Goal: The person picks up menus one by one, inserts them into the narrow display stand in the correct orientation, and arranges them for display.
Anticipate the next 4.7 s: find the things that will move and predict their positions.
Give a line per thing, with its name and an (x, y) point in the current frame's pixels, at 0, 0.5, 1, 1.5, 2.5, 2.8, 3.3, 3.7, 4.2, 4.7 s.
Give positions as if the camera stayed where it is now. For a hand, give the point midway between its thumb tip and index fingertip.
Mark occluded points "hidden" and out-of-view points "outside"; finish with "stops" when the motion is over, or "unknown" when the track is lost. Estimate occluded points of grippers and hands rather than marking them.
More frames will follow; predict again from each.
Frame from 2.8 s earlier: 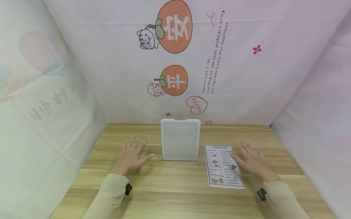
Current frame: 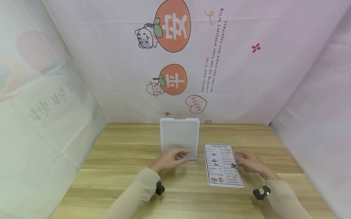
printed dim sum menu sheet: (222, 164) (222, 164) (222, 164) (222, 164) (222, 164) (222, 164) (223, 164) (223, 163) (223, 160) (223, 157)
left hand: (192, 156) (200, 156) (205, 156) (208, 157) (209, 158) (210, 157) (211, 157) (211, 157) (212, 155) (213, 153)

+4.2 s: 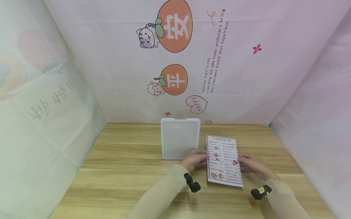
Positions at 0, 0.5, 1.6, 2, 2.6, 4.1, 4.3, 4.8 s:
printed dim sum menu sheet: (223, 160) (224, 157) (222, 148) (220, 145) (212, 140) (196, 119) (194, 116) (189, 107)
left hand: (213, 155) (213, 153) (210, 146) (207, 142) (199, 137) (183, 118) (181, 116) (176, 107)
right hand: (240, 158) (240, 157) (241, 147) (239, 144) (232, 138) (215, 118) (213, 115) (209, 106)

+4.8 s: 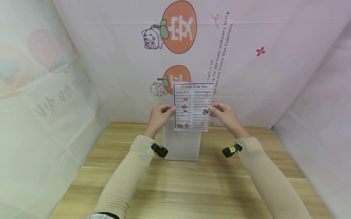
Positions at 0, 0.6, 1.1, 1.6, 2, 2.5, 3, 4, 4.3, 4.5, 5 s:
printed dim sum menu sheet: (192, 108) (190, 98) (189, 94) (187, 94) (185, 95) (183, 97) (182, 98) (183, 104) (184, 105) (183, 107) (183, 109)
left hand: (179, 108) (177, 99) (175, 95) (173, 95) (172, 96) (169, 98) (169, 99) (171, 105) (171, 106) (171, 107) (170, 109)
right hand: (212, 107) (210, 98) (209, 94) (208, 95) (206, 95) (203, 96) (202, 98) (203, 104) (203, 105) (203, 107) (202, 109)

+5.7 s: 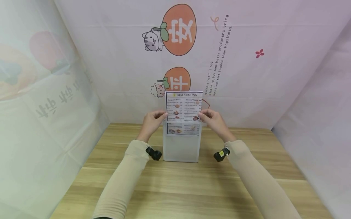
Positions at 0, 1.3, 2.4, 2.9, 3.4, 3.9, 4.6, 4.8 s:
printed dim sum menu sheet: (183, 114) (183, 119) (183, 119) (183, 120) (183, 121) (183, 121) (183, 124) (183, 125)

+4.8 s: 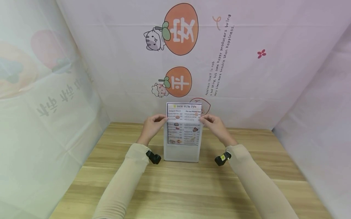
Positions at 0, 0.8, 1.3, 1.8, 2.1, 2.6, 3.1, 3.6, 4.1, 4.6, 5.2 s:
printed dim sum menu sheet: (184, 125) (184, 126) (184, 126) (184, 126) (184, 127) (184, 128) (184, 130) (184, 131) stops

